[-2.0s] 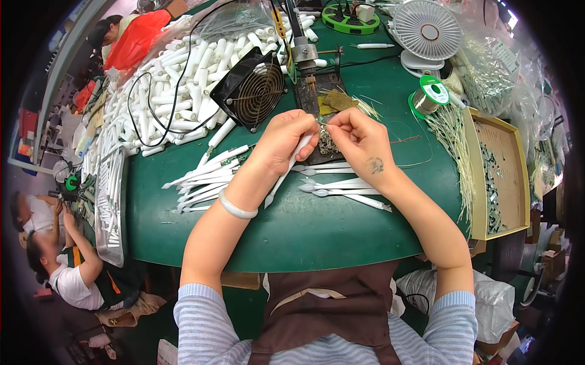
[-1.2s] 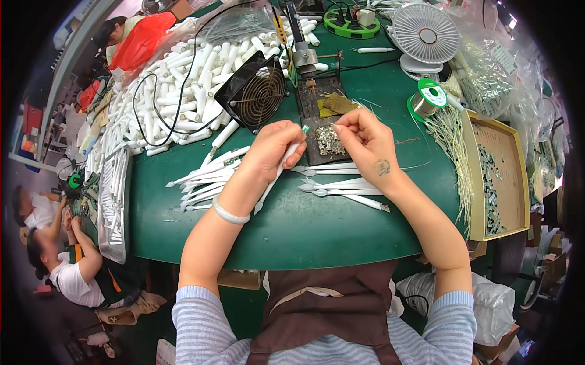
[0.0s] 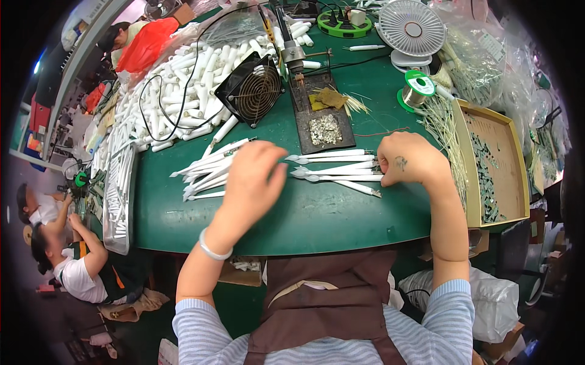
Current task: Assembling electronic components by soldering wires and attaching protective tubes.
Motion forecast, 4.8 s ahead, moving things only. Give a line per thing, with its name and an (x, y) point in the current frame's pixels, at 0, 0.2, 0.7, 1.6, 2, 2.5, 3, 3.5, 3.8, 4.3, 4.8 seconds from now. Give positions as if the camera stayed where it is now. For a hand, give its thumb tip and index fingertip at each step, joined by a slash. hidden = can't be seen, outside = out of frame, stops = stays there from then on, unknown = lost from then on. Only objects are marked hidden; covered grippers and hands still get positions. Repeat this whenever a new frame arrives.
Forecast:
white LED taper candle: hidden (353, 165) (325, 152) (295, 182) (296, 180) hidden hidden hidden (295, 179) stops
thin solder wire: (379, 165) (372, 168) (352, 134) (336, 140) (336, 141) stops
left hand: (280, 166)/(282, 155) (343, 188)/(345, 176) (328, 154)/(326, 149) (319, 143)/(319, 146) (317, 142)/(317, 144) unknown
right hand: (390, 181)/(392, 171) (381, 177)/(388, 170) (351, 144)/(346, 141) (337, 147)/(330, 136) (333, 147)/(327, 140) (332, 147)/(326, 140) (332, 146)/(325, 138) (332, 146)/(325, 138) (332, 147)/(325, 139) (334, 148)/(323, 133) (332, 148)/(331, 142)

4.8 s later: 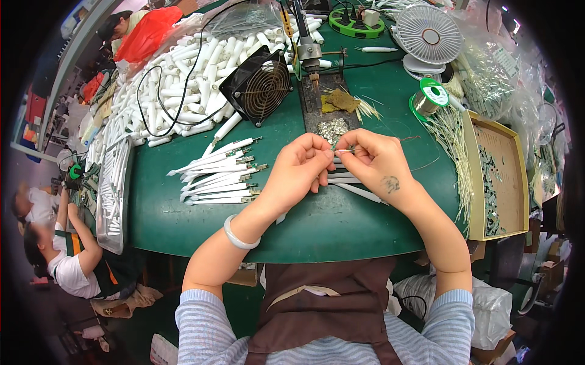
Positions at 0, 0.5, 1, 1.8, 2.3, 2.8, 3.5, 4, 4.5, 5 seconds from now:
white LED taper candle: (303, 186) (302, 177) (305, 158) (303, 144) (302, 136) (299, 140) (299, 136) (288, 147) (276, 181) (225, 188)
thin solder wire: (346, 151) (344, 144) (342, 130) (332, 121) (333, 121) (332, 122) (332, 121) (341, 116) (362, 120) (384, 167)
left hand: (331, 150)/(331, 153) (326, 151)/(328, 154) (322, 139)/(320, 143) unknown
right hand: (344, 155)/(344, 148) (343, 153)/(345, 143) (340, 136)/(342, 131) (335, 124)/(338, 121) (335, 125)/(339, 123) (335, 125)/(338, 123) (335, 125)/(337, 123) (342, 119)/(344, 119) (361, 124)/(363, 122) (394, 181)/(394, 175)

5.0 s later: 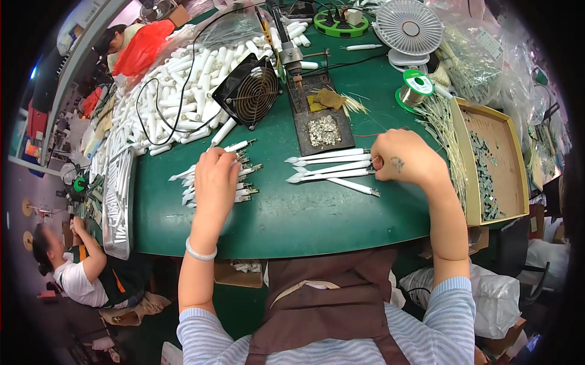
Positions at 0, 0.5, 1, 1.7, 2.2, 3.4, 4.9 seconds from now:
white LED taper candle: (222, 187) (211, 229) stops
white LED taper candle: hidden (321, 160) (301, 181) (308, 162) (302, 167) (303, 156) (295, 140)
thin solder wire: (374, 160) (351, 139) (337, 141) (335, 145) (333, 148) (331, 131) (321, 121)
left hand: (236, 165)/(232, 156) (335, 162)/(332, 155) (328, 149)/(326, 148) (326, 151)/(322, 147) (320, 145)/(320, 146) (313, 136)/(315, 139) (303, 121)/(305, 122)
right hand: (384, 172)/(384, 166) (351, 149)/(352, 144) (338, 146)/(334, 137) (336, 150)/(335, 141) (335, 151)/(333, 142) (329, 136)/(332, 130) (323, 125)/(327, 123)

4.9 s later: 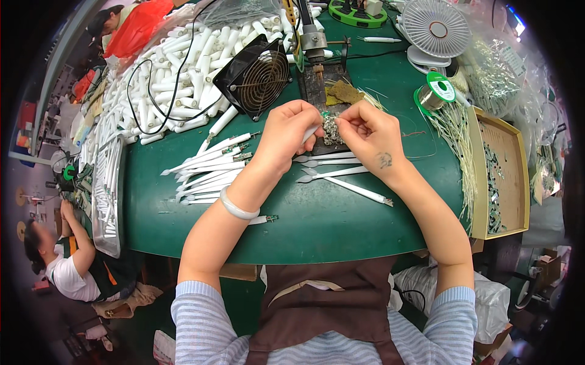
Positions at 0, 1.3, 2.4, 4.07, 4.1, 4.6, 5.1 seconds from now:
white LED taper candle: (306, 137) (300, 134) (221, 165) hidden hidden hidden hidden
white LED taper candle: (357, 189) (357, 189) (357, 189) (334, 158) (334, 158) (329, 160) (318, 163)
thin solder wire: (338, 118) (340, 114) (372, 164) (364, 153) (363, 153) (355, 150) (355, 149)
left hand: (317, 115)/(319, 117) (309, 113)/(312, 115) (228, 168)/(226, 155) (340, 160)/(342, 158) (340, 161)/(342, 158) (343, 162)/(342, 154) (338, 150)/(338, 152)
right hand: (340, 122)/(344, 121) (343, 118)/(347, 118) (368, 183)/(377, 169) (364, 157)/(362, 149) (364, 158)/(362, 150) (356, 156)/(357, 148) (355, 152)/(354, 144)

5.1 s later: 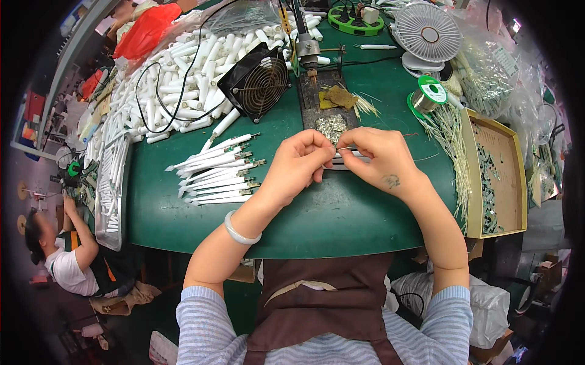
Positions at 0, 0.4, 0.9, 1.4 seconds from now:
white LED taper candle: (313, 162) (310, 158) (306, 144) (304, 135)
thin solder wire: (346, 148) (346, 138) (336, 125) (331, 116)
left hand: (331, 149)/(330, 151) (329, 146)/(328, 149) (319, 125)/(316, 130) (316, 117)/(314, 120)
right hand: (346, 151)/(345, 143) (348, 147)/(349, 137) (337, 127)/(343, 126) (333, 120)/(337, 117)

